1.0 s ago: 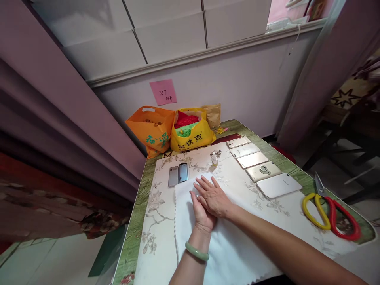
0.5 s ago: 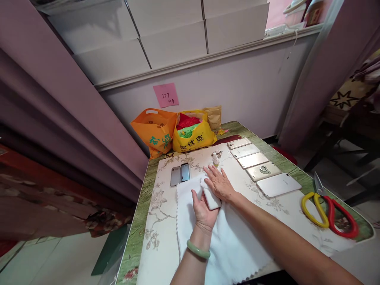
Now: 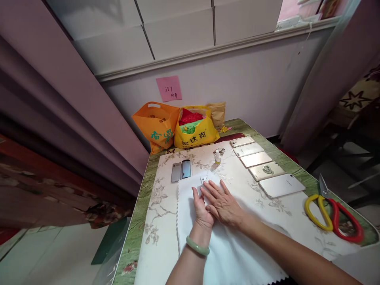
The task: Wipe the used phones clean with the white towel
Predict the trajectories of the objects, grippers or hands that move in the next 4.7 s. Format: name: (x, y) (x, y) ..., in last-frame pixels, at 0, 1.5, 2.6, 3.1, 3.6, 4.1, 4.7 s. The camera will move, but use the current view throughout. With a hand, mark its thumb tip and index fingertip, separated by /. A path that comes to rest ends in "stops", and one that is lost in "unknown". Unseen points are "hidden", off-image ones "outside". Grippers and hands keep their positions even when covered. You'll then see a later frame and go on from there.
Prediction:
white smartphone: (208, 188) (210, 191) (212, 193) (212, 196) (212, 195) (214, 192) (209, 195)
left hand: (197, 187)/(207, 184) (198, 185)/(209, 180) (201, 184)/(212, 181) (200, 184)/(213, 182) (199, 185)/(211, 182) (209, 185)/(215, 181) (207, 185)/(215, 187)
right hand: (207, 205)/(200, 190) (214, 183)/(207, 178) (219, 193)/(214, 191) (212, 188)/(210, 188) (218, 200)/(216, 202) (212, 174)/(212, 176) (214, 196)/(213, 197)

